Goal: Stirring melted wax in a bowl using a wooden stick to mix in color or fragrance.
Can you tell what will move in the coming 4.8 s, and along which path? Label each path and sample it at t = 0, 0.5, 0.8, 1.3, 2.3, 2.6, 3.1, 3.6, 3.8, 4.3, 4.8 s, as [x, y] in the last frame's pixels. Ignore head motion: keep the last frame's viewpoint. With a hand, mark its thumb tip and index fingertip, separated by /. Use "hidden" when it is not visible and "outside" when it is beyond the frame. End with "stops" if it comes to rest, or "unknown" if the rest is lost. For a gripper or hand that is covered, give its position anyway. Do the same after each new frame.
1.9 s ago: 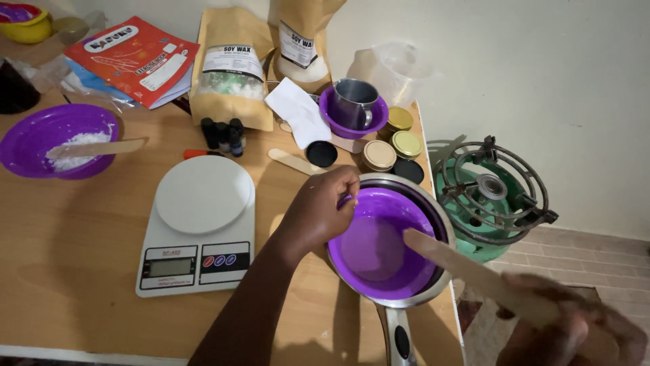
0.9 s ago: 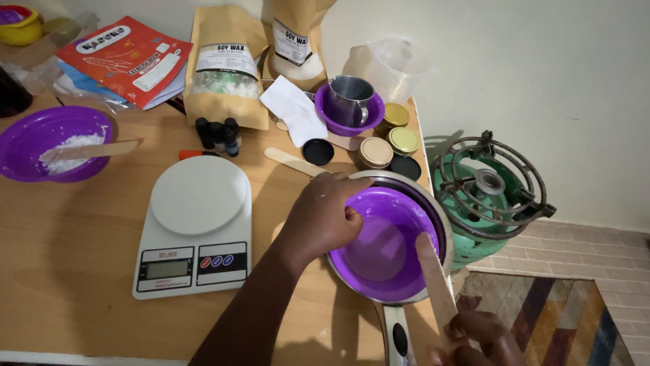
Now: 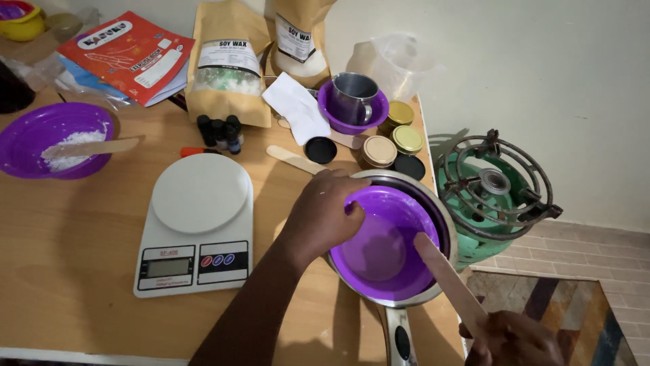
wooden stirring stick: [457, 294] [458, 298] [457, 288] [447, 290] [443, 279] [443, 273] [442, 263] [472, 275] [471, 292] [457, 294] [445, 272]
left hand: [353, 206]/[371, 180] [351, 208]/[372, 192] [356, 206]/[371, 186] [355, 207]/[366, 198] [353, 211]/[370, 198] [352, 212]/[366, 201] [353, 209]/[371, 192] [353, 209]/[369, 199] [354, 211]/[370, 192] stops
right hand: [479, 328]/[478, 331] [476, 333]/[463, 342] [462, 340]/[464, 333] [459, 325]/[509, 314] [471, 314]/[452, 316] [463, 311]/[461, 302] [491, 319]/[467, 289] [488, 297]/[495, 294] [496, 326]/[502, 312] [471, 335]/[464, 338] [467, 306]/[453, 302]

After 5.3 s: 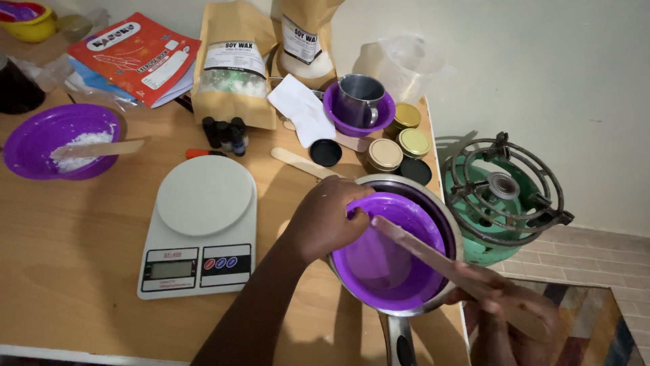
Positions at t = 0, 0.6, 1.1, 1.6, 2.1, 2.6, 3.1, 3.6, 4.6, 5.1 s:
wooden stirring stick: [455, 274] [441, 278] [466, 286] [470, 297] [454, 297] [459, 293] [466, 253] [481, 259] [505, 269] [517, 273]
left hand: [361, 213]/[377, 194] [361, 213]/[377, 193] [362, 214]/[378, 193] [359, 215]/[376, 192] [360, 215]/[376, 194] [359, 214]/[377, 194] [360, 215]/[377, 200] [359, 216]/[380, 203] [360, 218]/[368, 216] [359, 219]/[361, 220]
right hand: [490, 303]/[496, 297] [466, 304]/[453, 294] [471, 311]/[467, 312] [478, 301]/[478, 314] [473, 315]/[470, 318] [486, 304]/[482, 303] [513, 247]/[499, 247] [531, 251]/[524, 254] [559, 263]/[559, 267] [570, 270]/[568, 276]

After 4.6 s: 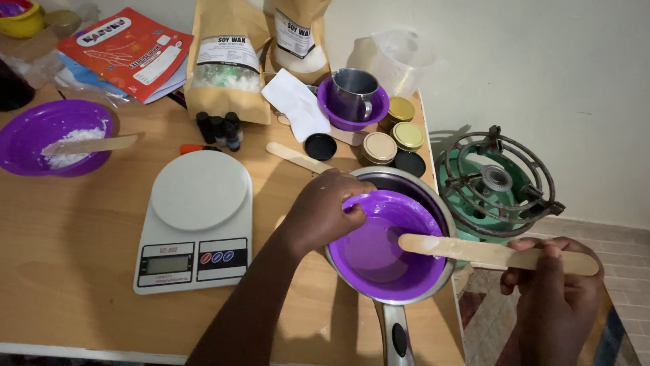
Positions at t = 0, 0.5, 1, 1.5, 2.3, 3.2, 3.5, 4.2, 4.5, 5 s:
wooden stirring stick: [497, 255] [509, 259] [522, 261] [556, 269] [531, 264] [476, 252] [493, 256] [547, 276] [533, 247] [528, 276]
left hand: [355, 209]/[363, 206] [354, 210]/[356, 211] [355, 210]/[361, 209] [356, 207]/[373, 191] [354, 208]/[359, 203] [355, 210]/[356, 212] [354, 211]/[360, 208] [354, 208]/[373, 192] [355, 208]/[364, 194] [357, 208]/[363, 200]
right hand: [549, 247]/[549, 252] [559, 255]/[558, 260] [577, 256]/[573, 264] [639, 283]/[619, 270] [597, 266]/[568, 278] [527, 255]/[528, 253] [542, 258]/[543, 260] outside/[642, 287] [608, 248]/[584, 252] [583, 279]/[542, 276]

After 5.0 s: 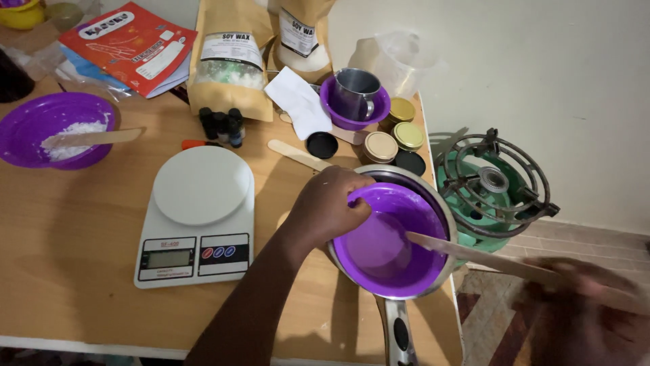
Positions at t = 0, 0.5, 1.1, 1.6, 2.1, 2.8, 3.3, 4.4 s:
wooden stirring stick: [526, 270] [477, 265] [453, 244] [439, 259] [460, 261] [440, 262] [455, 260] [462, 266]
left hand: [360, 204]/[366, 196] [362, 203]/[377, 184] [363, 203]/[377, 183] [364, 203]/[378, 183] [360, 193]/[375, 176] [365, 191]/[375, 174] [362, 187]/[373, 175] [360, 186]/[370, 177]
right hand: [580, 272]/[540, 271] [521, 270]/[509, 265] [490, 261]/[486, 257] [476, 273]/[470, 270] [499, 265]/[497, 253] [498, 265]/[486, 256] [512, 294]/[505, 282] [522, 308]/[514, 295]

